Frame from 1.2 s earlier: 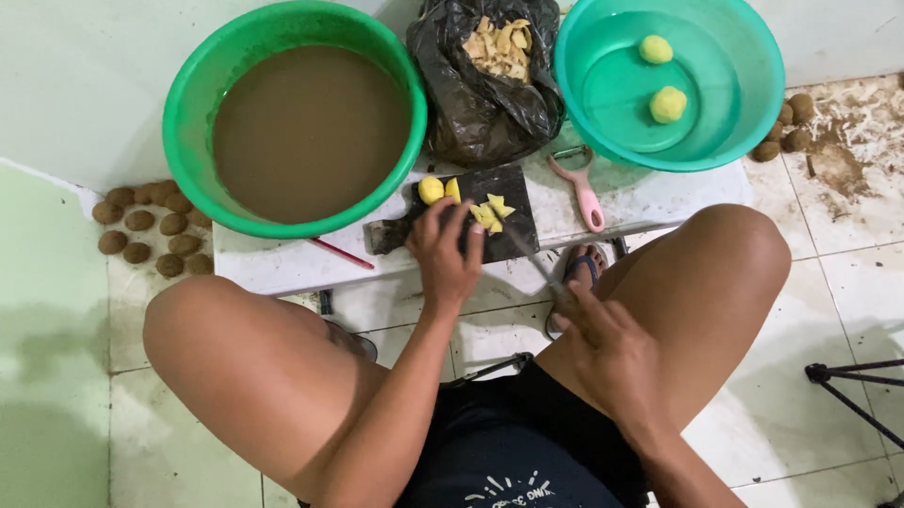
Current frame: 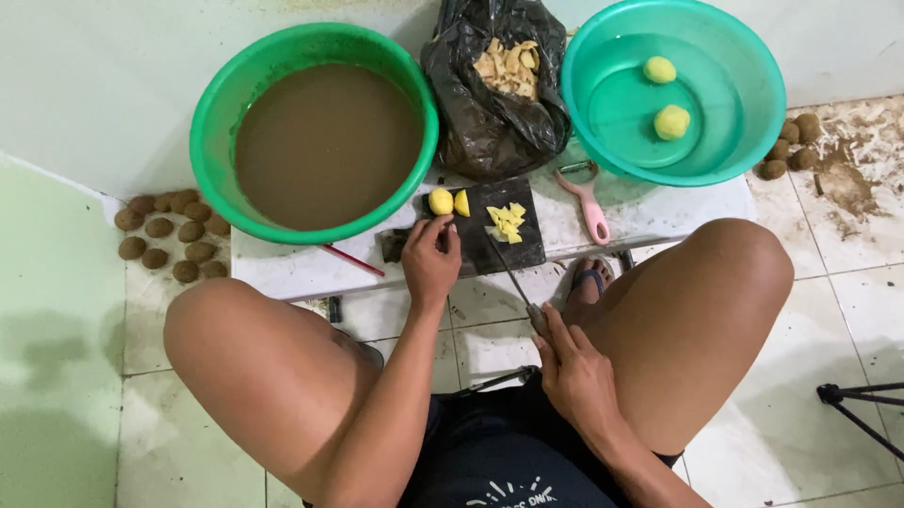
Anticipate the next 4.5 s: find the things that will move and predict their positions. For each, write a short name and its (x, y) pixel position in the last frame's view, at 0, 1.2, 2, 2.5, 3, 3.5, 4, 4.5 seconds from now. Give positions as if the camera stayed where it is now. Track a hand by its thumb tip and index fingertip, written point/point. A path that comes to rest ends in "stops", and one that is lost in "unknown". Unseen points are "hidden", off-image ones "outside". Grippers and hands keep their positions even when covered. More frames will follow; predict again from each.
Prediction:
peeled potato wedge: (462, 203) (465, 215) (458, 233) (464, 229) (450, 234) (457, 233) stops
small triangular potato piece: hidden hidden hidden hidden (473, 227) (476, 210) stops
left hand: (451, 231)/(452, 218) (460, 226)/(455, 221) (450, 245)/(446, 240) (456, 238)/(454, 232) (451, 243)/(446, 234) (472, 217)/(472, 211) (463, 231)/(464, 225) (463, 246)/(464, 229)
right hand: (539, 341)/(547, 305) (537, 339)/(547, 305) (531, 335)/(535, 303) (524, 331)/(526, 297) (532, 324)/(539, 292) (538, 325)/(542, 294) (533, 325)/(537, 296) (532, 325)/(534, 297)

